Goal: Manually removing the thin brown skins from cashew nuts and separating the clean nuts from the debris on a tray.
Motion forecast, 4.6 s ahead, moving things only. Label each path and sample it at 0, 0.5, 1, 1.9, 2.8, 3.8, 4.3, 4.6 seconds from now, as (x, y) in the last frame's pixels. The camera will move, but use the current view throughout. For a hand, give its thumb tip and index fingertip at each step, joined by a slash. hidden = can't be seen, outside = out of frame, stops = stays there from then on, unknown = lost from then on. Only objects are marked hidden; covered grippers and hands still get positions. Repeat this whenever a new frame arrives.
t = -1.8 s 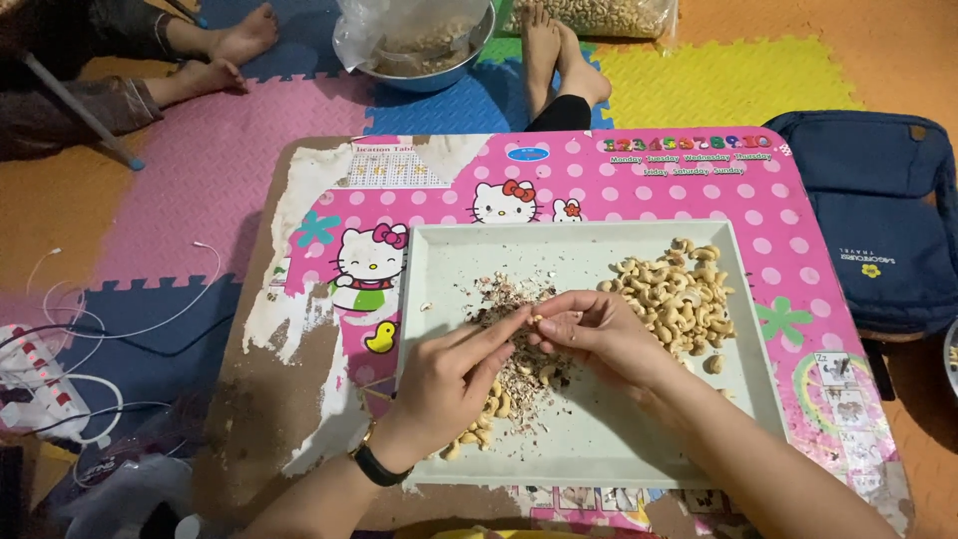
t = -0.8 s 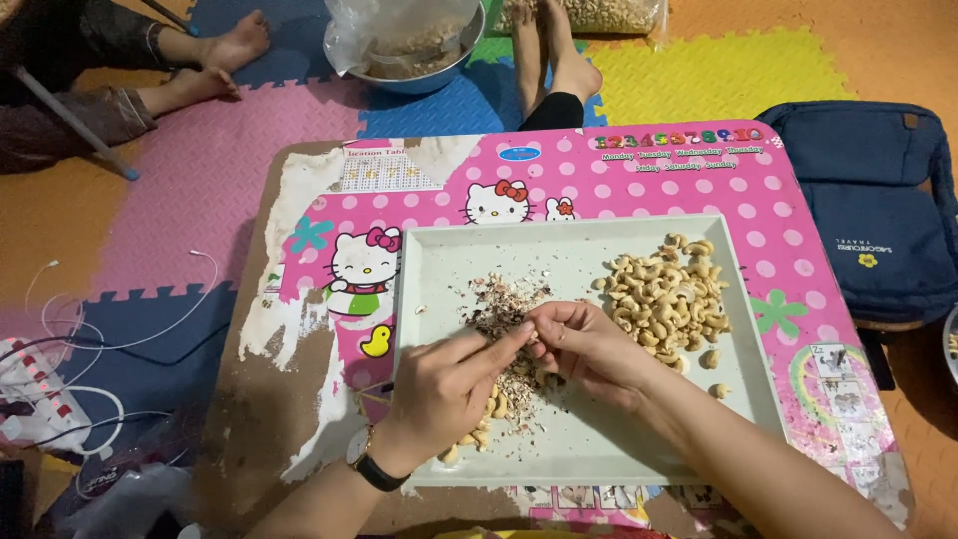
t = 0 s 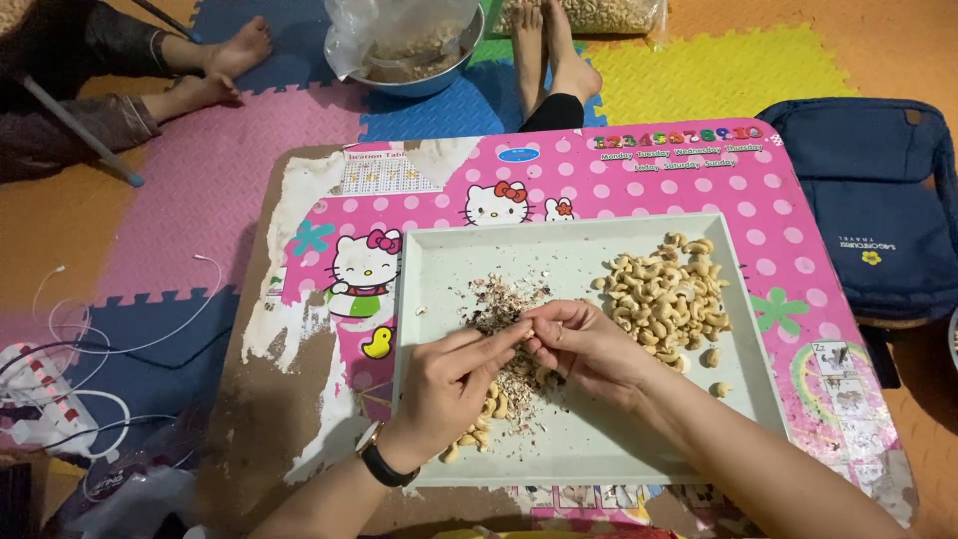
left hand: (499, 356)/(527, 325) (500, 349)/(523, 311) (504, 354)/(525, 311) (481, 343)/(521, 309) (495, 345)/(507, 297) (487, 334)/(512, 293) (484, 336)/(510, 292) (490, 332)/(514, 294)

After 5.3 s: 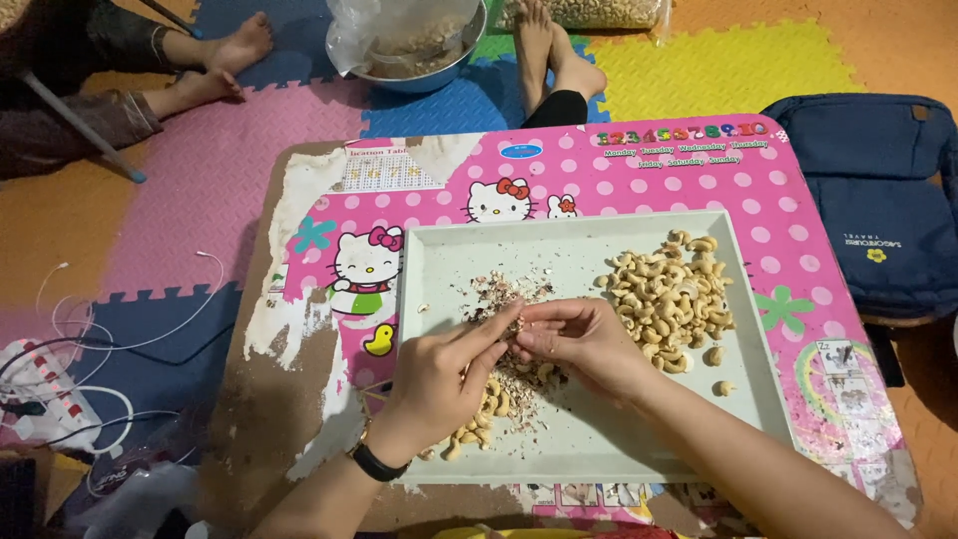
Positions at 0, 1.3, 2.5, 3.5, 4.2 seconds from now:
left hand: (495, 345)/(520, 298) (495, 347)/(519, 302) (477, 331)/(513, 299) (491, 344)/(517, 294) (476, 338)/(517, 298)

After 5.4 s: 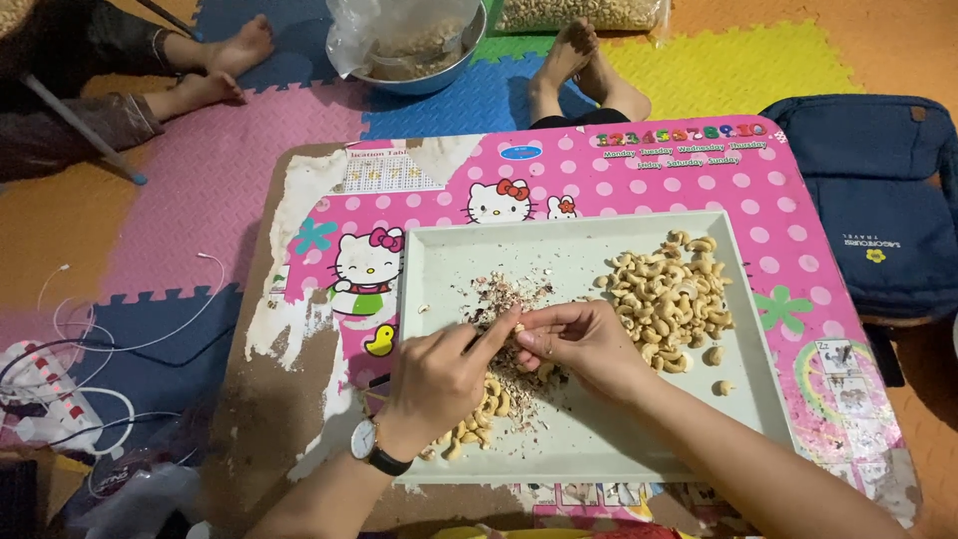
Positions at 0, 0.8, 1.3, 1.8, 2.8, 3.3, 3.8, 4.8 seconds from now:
left hand: (470, 338)/(514, 305) (492, 343)/(516, 298) (493, 342)/(519, 299) (495, 348)/(525, 303) (497, 350)/(527, 298) (481, 343)/(522, 300) (485, 328)/(524, 300) (486, 330)/(502, 309)

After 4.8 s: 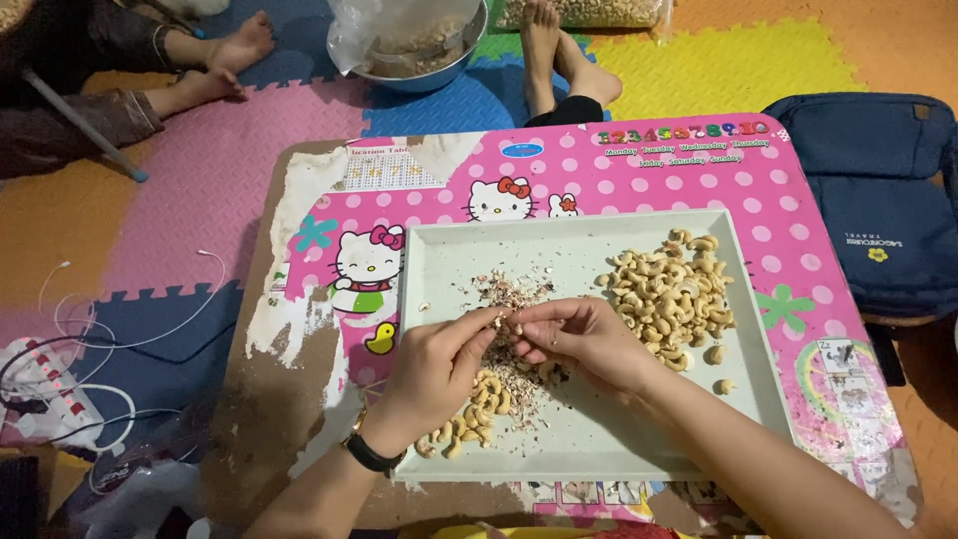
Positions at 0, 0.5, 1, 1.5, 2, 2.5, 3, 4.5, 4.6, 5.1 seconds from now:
small black-handled peeling knife: (446, 350) (465, 351) (446, 328) (411, 326) (442, 344) (458, 347) (459, 358) (464, 363) (464, 360) (466, 352)
cashew nut: hidden hidden hidden hidden (492, 344) (521, 346) (529, 327) stops
left hand: (488, 328)/(504, 307) (499, 345)/(493, 353) (476, 321)/(479, 304) (430, 331)/(431, 329) (485, 348)/(489, 342) (509, 347)/(496, 337) (500, 346)/(521, 300) (499, 352)/(530, 307) (502, 346)/(530, 307) (482, 338)/(523, 304)
right hand: (532, 333)/(516, 323) (533, 339)/(522, 307) (524, 342)/(499, 309) (667, 341)/(649, 317) (528, 346)/(515, 322) (526, 358)/(522, 337) (546, 333)/(532, 321) (541, 339)/(534, 331) stops

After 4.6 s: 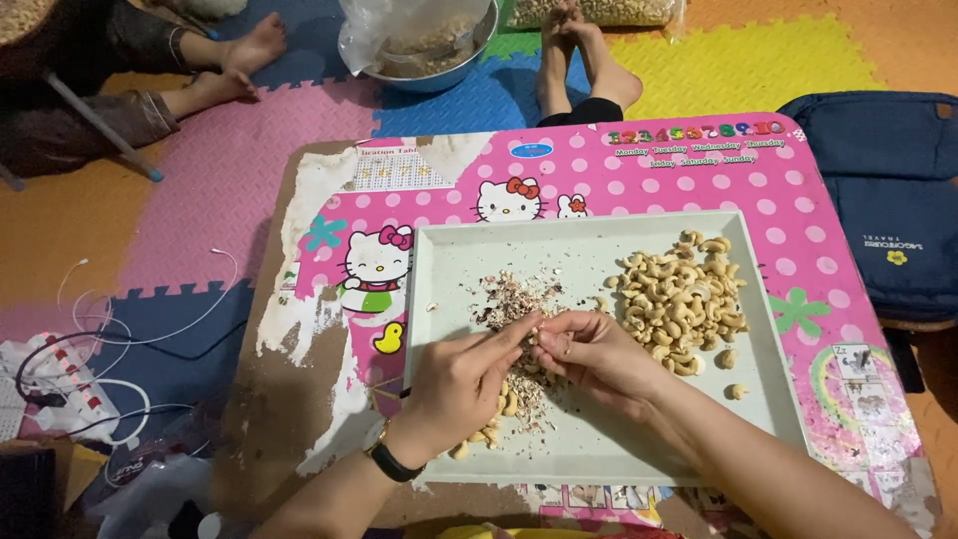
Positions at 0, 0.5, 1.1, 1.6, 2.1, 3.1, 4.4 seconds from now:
left hand: (509, 349)/(537, 309) (489, 340)/(530, 307) (510, 347)/(535, 307) (487, 346)/(528, 311) (505, 350)/(530, 311) (503, 347)/(534, 315) (505, 357)/(532, 318)

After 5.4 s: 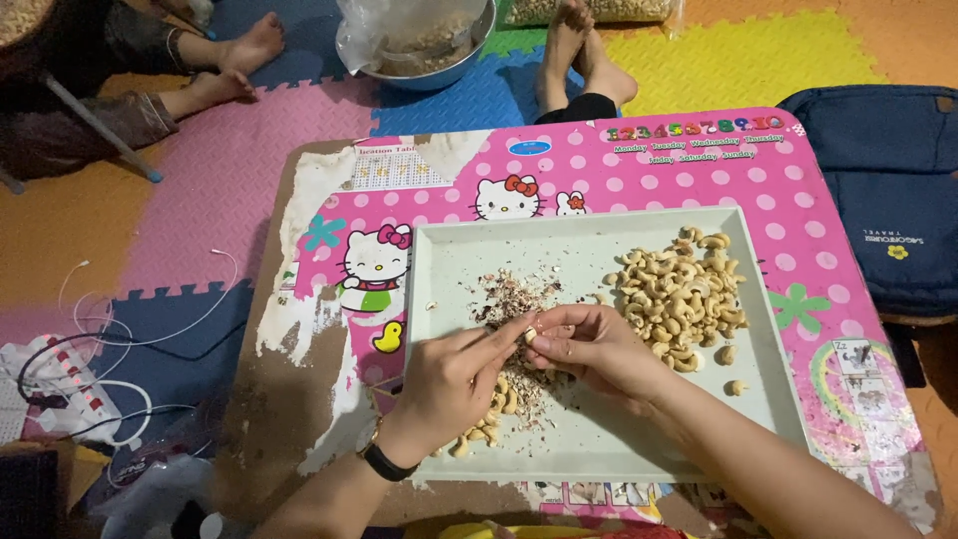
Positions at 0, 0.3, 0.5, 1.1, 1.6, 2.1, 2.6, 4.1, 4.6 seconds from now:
left hand: (501, 348)/(530, 312) (489, 347)/(520, 306) (492, 338)/(506, 310) (504, 350)/(528, 309) (500, 350)/(528, 314) (499, 351)/(527, 309) (502, 345)/(529, 310) stops
right hand: (543, 347)/(530, 332) (544, 348)/(531, 328) (545, 343)/(533, 327) (548, 339)/(537, 315) (548, 338)/(539, 319) (544, 346)/(543, 326) (543, 345)/(542, 325) (552, 334)/(550, 328) (549, 335)/(546, 332)

